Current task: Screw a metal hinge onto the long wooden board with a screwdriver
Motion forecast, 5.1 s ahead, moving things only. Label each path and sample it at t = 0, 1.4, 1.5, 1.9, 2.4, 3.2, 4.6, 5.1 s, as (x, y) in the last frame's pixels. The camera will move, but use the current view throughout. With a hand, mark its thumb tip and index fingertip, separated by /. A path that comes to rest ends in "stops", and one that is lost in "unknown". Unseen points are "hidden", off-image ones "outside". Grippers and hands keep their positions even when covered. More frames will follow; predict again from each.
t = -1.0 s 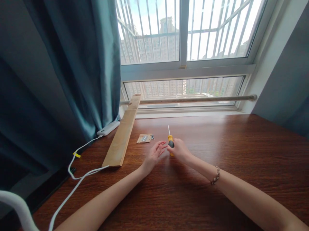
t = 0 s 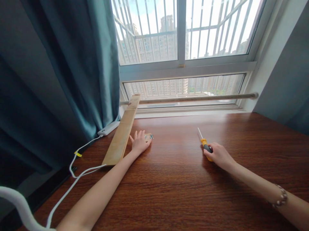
small wooden piece: (147, 138) (149, 138) (148, 138) (148, 138) (148, 138) (176, 141) (162, 142) (162, 142)
metal hinge: (147, 137) (147, 138) (147, 138) (147, 138) (148, 138) (175, 141) (163, 142) (163, 142)
bunch of dark screws: (152, 137) hidden hidden hidden hidden hidden (219, 141) (219, 141)
left hand: (151, 138)/(145, 131) (154, 140)/(145, 133) (154, 140)/(145, 133) (153, 140)/(144, 133) (154, 141)/(145, 133) (182, 146)/(172, 134) (159, 139)/(149, 129) (115, 136)/(114, 142)
right hand: (206, 149)/(207, 152) (154, 137)/(158, 135) (154, 137)/(158, 136) (158, 138)/(159, 135) (167, 139)/(170, 139) unknown

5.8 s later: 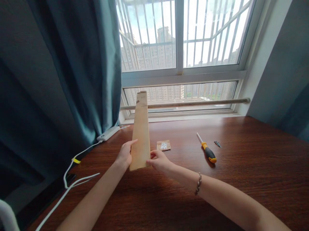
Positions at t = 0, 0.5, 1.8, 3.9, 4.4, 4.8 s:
long wooden board: (141, 132) (186, 136) (191, 140) stops
left hand: (139, 142)/(139, 141) (187, 154)/(181, 146) (192, 157)/(187, 149) (192, 157)/(191, 153) (192, 158)/(190, 153) (191, 156)/(190, 154)
right hand: (146, 164)/(146, 159) (198, 174)/(197, 169) (208, 174)/(203, 169) unknown

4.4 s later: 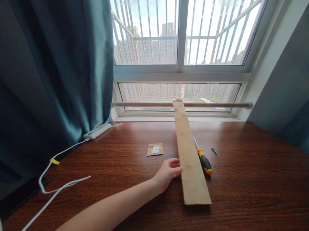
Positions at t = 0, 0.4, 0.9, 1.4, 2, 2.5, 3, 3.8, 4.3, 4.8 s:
small wooden piece: (155, 150) (155, 150) (155, 150) (155, 150) (155, 150) (155, 150) (162, 159) (166, 145) (163, 127) (167, 126)
metal hinge: (156, 150) (156, 150) (156, 149) (150, 142) (166, 144) (169, 144) (175, 140) (173, 143) (172, 127) (181, 127)
left hand: (186, 169)/(184, 162) (184, 166)/(184, 163) (156, 153)/(157, 147) (156, 148)/(155, 140) (172, 151)/(171, 143) (173, 151)/(169, 147) (172, 152)/(167, 144) (171, 156)/(169, 137) (170, 133)/(170, 132) (173, 130)/(171, 130)

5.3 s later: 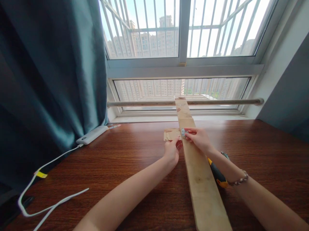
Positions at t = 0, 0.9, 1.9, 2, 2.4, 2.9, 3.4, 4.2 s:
right hand: (185, 133)/(183, 129) (184, 135)/(182, 129) (194, 130)/(192, 128) (204, 131)/(203, 131) (224, 152)/(226, 151) (223, 155)/(226, 153) (224, 154)/(226, 153) (229, 155)/(228, 154)

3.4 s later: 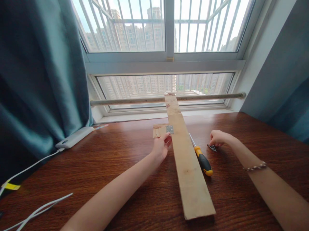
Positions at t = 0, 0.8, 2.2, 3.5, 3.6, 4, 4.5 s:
single dark screw: hidden (213, 143) (172, 125) stops
right hand: (211, 146)/(213, 144) (215, 147)/(214, 145) (174, 121)/(171, 123) (175, 123)/(171, 124) stops

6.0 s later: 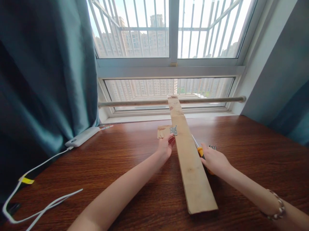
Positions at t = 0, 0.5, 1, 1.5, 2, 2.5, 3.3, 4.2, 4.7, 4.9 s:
yellow and black screwdriver: (202, 155) (212, 111) (207, 106) (202, 110) (199, 109) (198, 111) (198, 112) (194, 113) (194, 114) (198, 112)
right hand: (202, 157)/(201, 150) (214, 115)/(209, 104) (202, 103)/(199, 109) (202, 103)/(196, 111) (192, 110)/(195, 115) (190, 112)/(192, 116) (191, 115)/(195, 118) (185, 117)/(191, 114) (184, 118)/(188, 118) (189, 111)/(193, 116)

